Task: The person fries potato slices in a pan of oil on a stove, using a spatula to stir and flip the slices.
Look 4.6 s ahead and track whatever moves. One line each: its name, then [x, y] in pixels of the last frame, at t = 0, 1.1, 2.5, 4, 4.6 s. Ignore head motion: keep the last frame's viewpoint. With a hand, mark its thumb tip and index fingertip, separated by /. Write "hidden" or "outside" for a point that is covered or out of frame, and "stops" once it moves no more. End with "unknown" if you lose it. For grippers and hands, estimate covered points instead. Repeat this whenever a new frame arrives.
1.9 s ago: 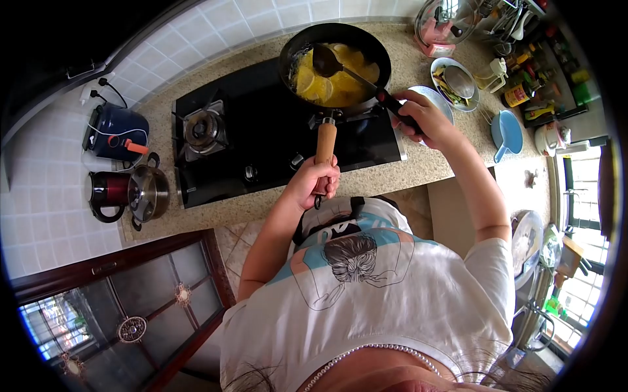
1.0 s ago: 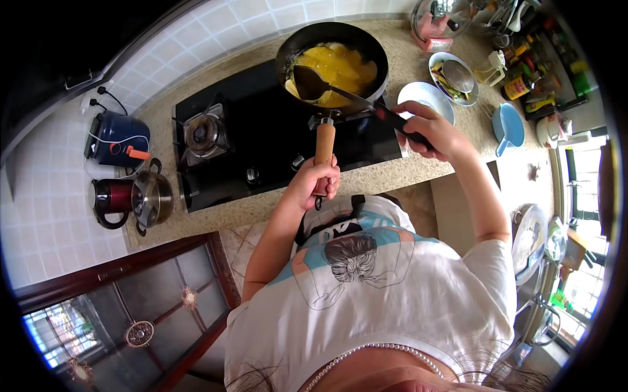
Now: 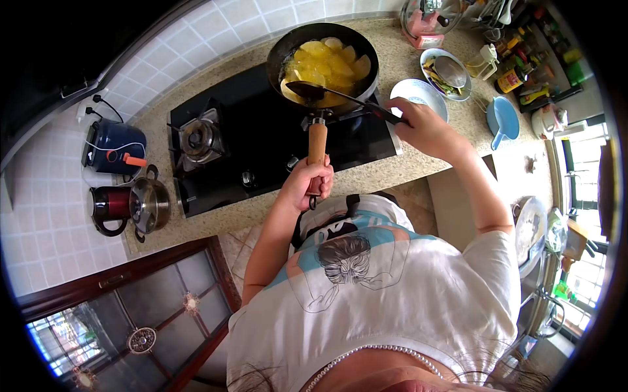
metal spatula with black handle: [353, 100] [377, 65] [373, 57] [339, 90] [370, 74]
right hand: [402, 126]/[388, 105] [412, 100]/[408, 82] [396, 85]/[391, 66] [383, 124]/[370, 102] [391, 101]/[383, 75]

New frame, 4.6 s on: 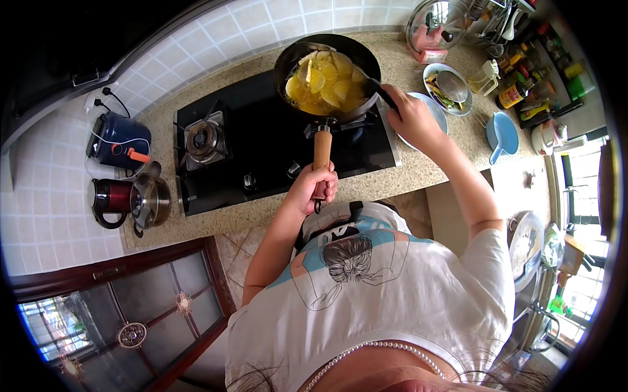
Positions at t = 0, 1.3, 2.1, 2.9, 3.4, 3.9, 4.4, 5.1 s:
metal spatula with black handle: [373, 85] [362, 107] [362, 76] [365, 86] [359, 85] [361, 73] [356, 75] [344, 77]
right hand: [391, 112]/[384, 87] [415, 130]/[398, 117] [386, 99]/[376, 78] [411, 113]/[396, 95] [397, 117]/[385, 97] [391, 108]/[385, 85] [386, 105]/[374, 84] [384, 102]/[366, 82]

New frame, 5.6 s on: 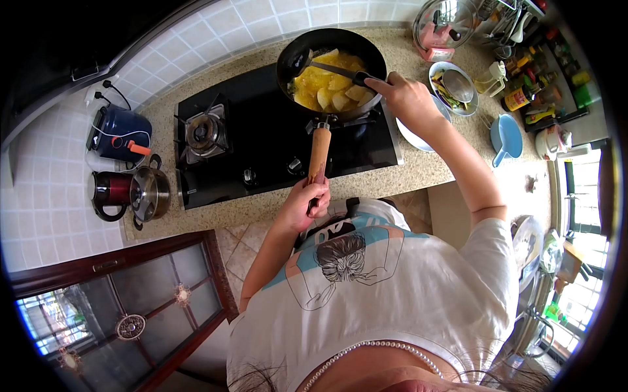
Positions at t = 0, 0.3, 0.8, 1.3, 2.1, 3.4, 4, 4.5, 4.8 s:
metal spatula with black handle: [348, 73] [352, 91] [368, 90] [402, 84] [382, 86] [367, 73] [374, 59] [392, 63] [384, 73]
right hand: [393, 97]/[371, 79] [405, 104]/[381, 94] [421, 107]/[400, 97] [465, 115]/[450, 91] [439, 112]/[425, 92] [416, 100]/[406, 82] [406, 81]/[393, 64] [428, 88]/[423, 76] [441, 103]/[429, 82]

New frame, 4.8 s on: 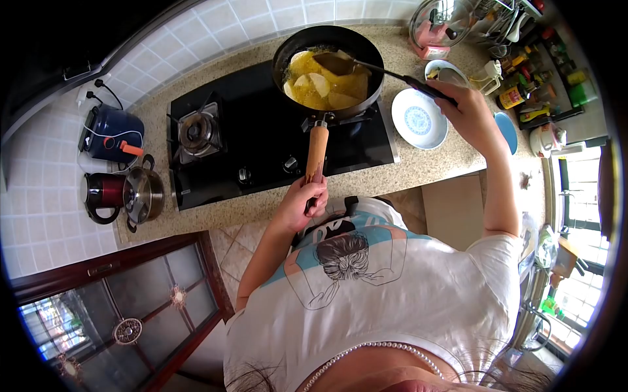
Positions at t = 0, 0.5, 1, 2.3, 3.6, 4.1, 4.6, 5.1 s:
metal spatula with black handle: [385, 72] [357, 83] [365, 56] [376, 66] [354, 76] [341, 73] [348, 91] [375, 75]
right hand: [441, 102]/[430, 81] [403, 108]/[394, 94] [407, 89]/[401, 71] [415, 93]/[405, 77] [393, 99]/[387, 85] [389, 100]/[367, 83] [403, 111]/[378, 99] [429, 105]/[423, 88]

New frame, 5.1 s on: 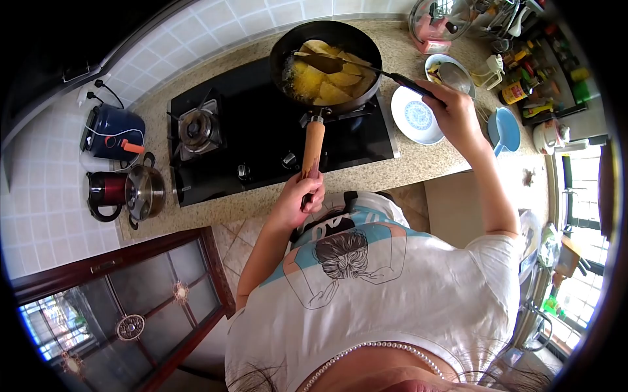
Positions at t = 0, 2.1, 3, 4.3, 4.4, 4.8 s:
metal spatula with black handle: [371, 69] [385, 60] [383, 62] [384, 61] [382, 60] [362, 66]
potato slices: [331, 74] [317, 72] [320, 73] stops
right hand: [427, 98]/[420, 82] [444, 70]/[430, 55] [427, 89]/[423, 76] [419, 81]/[416, 72] [421, 81]/[416, 74] [404, 86]/[399, 76]

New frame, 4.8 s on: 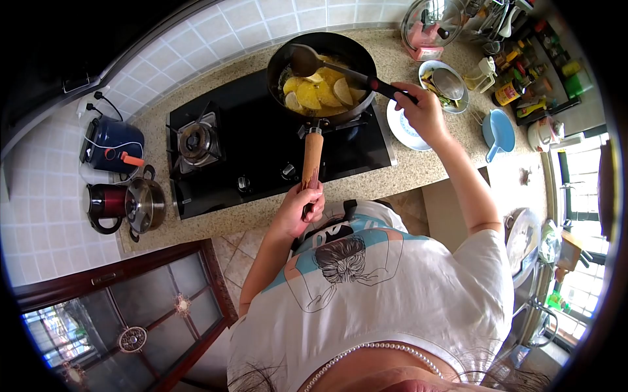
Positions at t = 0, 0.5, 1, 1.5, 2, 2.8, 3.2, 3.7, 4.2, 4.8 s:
metal spatula with black handle: [357, 76] [370, 69] [361, 63] [374, 68] [382, 70] [390, 87] [391, 91] [396, 89] [390, 78] [459, 121]
right hand: [398, 95]/[393, 86] [410, 92]/[408, 81] [405, 97]/[389, 78] [419, 97]/[403, 83] [423, 103]/[415, 87] [430, 113]/[429, 100] [434, 111]/[430, 101] [441, 114]/[438, 99] [440, 119]/[435, 101] [484, 168]/[481, 160]

